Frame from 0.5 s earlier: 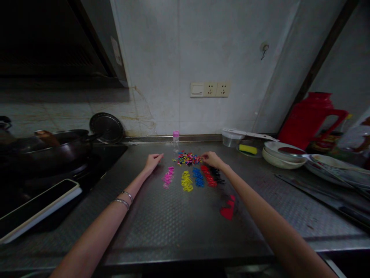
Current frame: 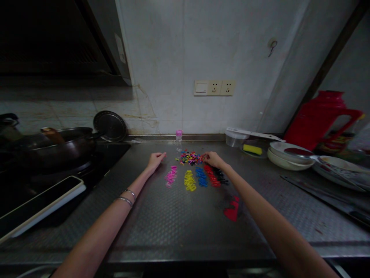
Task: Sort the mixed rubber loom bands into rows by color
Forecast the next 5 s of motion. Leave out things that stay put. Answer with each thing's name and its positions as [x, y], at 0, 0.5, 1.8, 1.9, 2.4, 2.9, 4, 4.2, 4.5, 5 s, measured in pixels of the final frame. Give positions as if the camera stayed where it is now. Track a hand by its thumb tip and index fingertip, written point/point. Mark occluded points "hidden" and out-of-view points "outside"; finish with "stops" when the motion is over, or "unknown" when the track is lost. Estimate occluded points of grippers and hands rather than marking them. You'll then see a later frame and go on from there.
yellow loom band: [202, 158] [190, 166] hidden hidden hidden hidden hidden hidden hidden hidden
yellow loom band: hidden hidden [177, 157] [181, 160] [188, 172] hidden hidden hidden hidden hidden
blue loom band: hidden hidden hidden hidden hidden [200, 160] [199, 164] [198, 167] hidden hidden
left hand: [166, 153]/[166, 158] [167, 154]/[166, 159] [176, 157]/[177, 158] [180, 160]/[181, 161] [187, 175]/[189, 174] [179, 166]/[181, 166] [176, 165]/[178, 164] [175, 165]/[177, 164] [177, 163]/[179, 163] [180, 163]/[182, 164]
right hand: [206, 159]/[201, 157] [194, 170]/[187, 169] [203, 164]/[198, 163] [203, 164]/[198, 163] [210, 160]/[205, 159] [203, 163]/[200, 162] [200, 167]/[198, 168] [201, 168]/[197, 167] [206, 165]/[202, 164] [207, 165]/[204, 165]

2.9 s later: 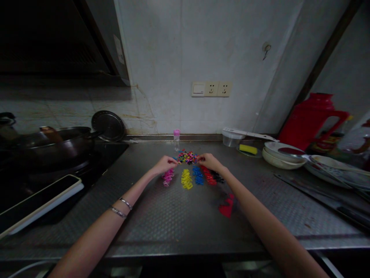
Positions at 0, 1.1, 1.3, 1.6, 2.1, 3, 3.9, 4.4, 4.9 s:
left hand: [177, 166]/[179, 165] [174, 164]/[176, 164] [172, 164]/[175, 163] [175, 163]/[177, 162] [178, 162]/[180, 163] [182, 165]/[183, 166] [166, 159]/[166, 160] stops

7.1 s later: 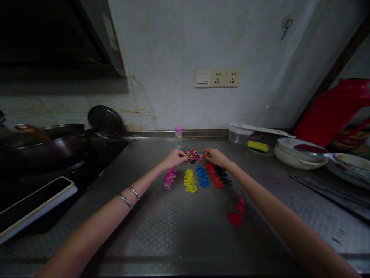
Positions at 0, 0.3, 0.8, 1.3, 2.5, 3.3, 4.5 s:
black loom band: [203, 154] [204, 153] [212, 158] [215, 162] hidden hidden hidden
pink loom band: hidden hidden [179, 159] [181, 158] [173, 167] hidden hidden
right hand: [207, 158]/[202, 153] [207, 156]/[204, 152] [216, 164]/[209, 160] [221, 166]/[213, 163] [197, 158]/[194, 157] [212, 153]/[210, 154] [237, 158]/[233, 158]

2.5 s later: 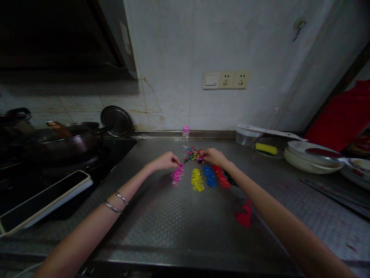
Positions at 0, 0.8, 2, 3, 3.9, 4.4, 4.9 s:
yellow loom band: hidden hidden hidden hidden [211, 153] [197, 163] hidden
left hand: [178, 167]/[181, 166] [177, 159]/[179, 160] [200, 158]/[200, 159] [178, 147]/[180, 148] [173, 151]/[175, 151] [187, 158]/[186, 158] [185, 158]/[186, 160]
right hand: [204, 158]/[201, 157] [219, 154]/[217, 154] [244, 160]/[240, 159] [232, 157]/[227, 155] [215, 154]/[209, 149] [201, 168]/[192, 161] [219, 162]/[211, 156]

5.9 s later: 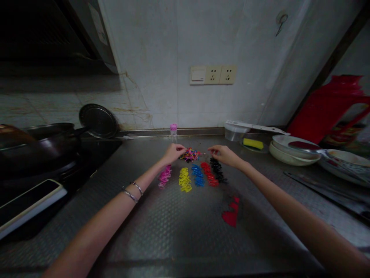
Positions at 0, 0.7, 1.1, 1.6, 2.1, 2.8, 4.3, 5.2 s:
pink loom band: hidden [200, 152] [199, 149] [166, 162] hidden hidden hidden hidden
red loom band: hidden hidden hidden hidden [197, 153] [204, 155] [202, 165] hidden
yellow loom band: hidden hidden hidden hidden hidden hidden [180, 157] [183, 169]
left hand: [187, 150]/[188, 152] [171, 149]/[171, 152] [170, 148]/[171, 151] [168, 147]/[169, 151] [176, 154]/[177, 154] [175, 153]/[176, 154] [180, 159]/[180, 159] [182, 170]/[183, 170]
right hand: [214, 155]/[207, 151] [202, 154]/[199, 151] [201, 152]/[196, 148] [172, 166]/[164, 163] [203, 158]/[196, 154] [207, 159]/[200, 156] [202, 168]/[201, 169] [189, 158]/[187, 158]

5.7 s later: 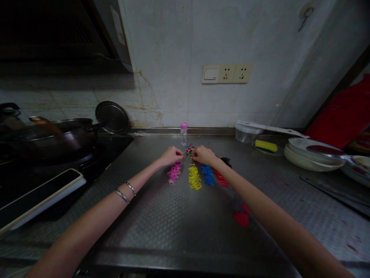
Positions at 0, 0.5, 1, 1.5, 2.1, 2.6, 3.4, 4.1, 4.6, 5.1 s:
blue loom band: [193, 157] [194, 159] [202, 162] hidden hidden hidden hidden hidden hidden hidden
pink loom band: hidden hidden [188, 154] [189, 160] [183, 161] hidden hidden hidden hidden hidden
yellow loom band: hidden hidden hidden hidden hidden [203, 155] [184, 158] [192, 163] hidden hidden
blue loom band: hidden hidden hidden hidden hidden hidden hidden [186, 148] [185, 146] [196, 154]
left hand: [183, 157]/[184, 158] [186, 157]/[186, 157] [188, 156]/[189, 157] [188, 161]/[191, 163] [183, 161]/[185, 161] [173, 156]/[174, 156] [172, 152]/[174, 152] [186, 151]/[187, 151] [186, 149]/[186, 150] [195, 154]/[197, 155]
right hand: [195, 157]/[194, 158] [196, 161]/[194, 162] [204, 162]/[201, 162] [204, 157]/[202, 156] [203, 156]/[202, 157] [204, 156]/[202, 156] [187, 159]/[184, 159] [194, 166]/[190, 166] [212, 159]/[206, 159] [216, 154]/[212, 154]

